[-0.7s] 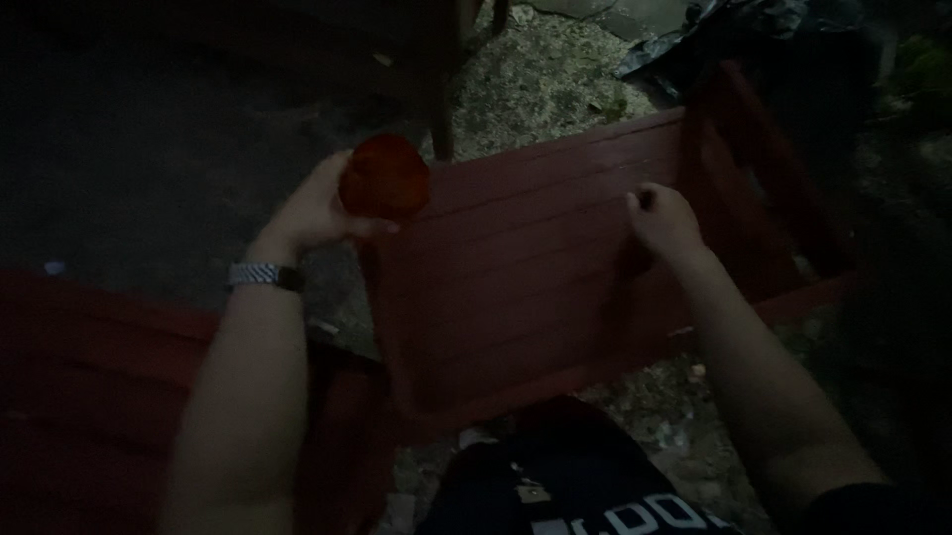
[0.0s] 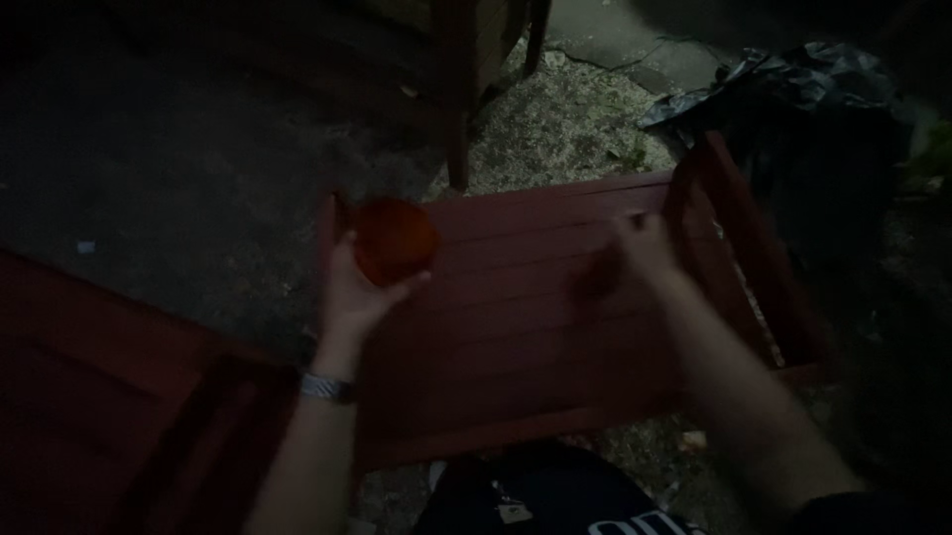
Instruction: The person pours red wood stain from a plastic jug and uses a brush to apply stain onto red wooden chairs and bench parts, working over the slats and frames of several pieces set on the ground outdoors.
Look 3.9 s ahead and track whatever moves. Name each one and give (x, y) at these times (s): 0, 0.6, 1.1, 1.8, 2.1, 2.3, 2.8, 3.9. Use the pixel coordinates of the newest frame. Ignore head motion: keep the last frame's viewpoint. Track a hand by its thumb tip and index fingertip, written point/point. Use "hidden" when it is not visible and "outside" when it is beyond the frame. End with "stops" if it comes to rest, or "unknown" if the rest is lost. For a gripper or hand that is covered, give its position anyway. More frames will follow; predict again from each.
plastic cup of red stain: (393, 241) (394, 259) (428, 274) (441, 283) (439, 287) (436, 289) (438, 291) (441, 277)
dark-handled paintbrush: (611, 259) (488, 264) (632, 227) (636, 215) (485, 256) (498, 248) (578, 228) (520, 220)
left hand: (429, 276)/(378, 222) (433, 285)/(376, 238) (463, 297)/(398, 261) (464, 299)/(418, 263) (463, 313)/(419, 265) (462, 315)/(409, 269) (459, 318)/(413, 271) (456, 312)/(407, 257)
right hand: (614, 215)/(618, 221) (478, 242)/(478, 246) (620, 215)/(622, 207) (621, 200)/(615, 197) (485, 250)/(485, 244) (498, 224)/(496, 229) (575, 218)/(569, 205) (512, 203)/(516, 203)

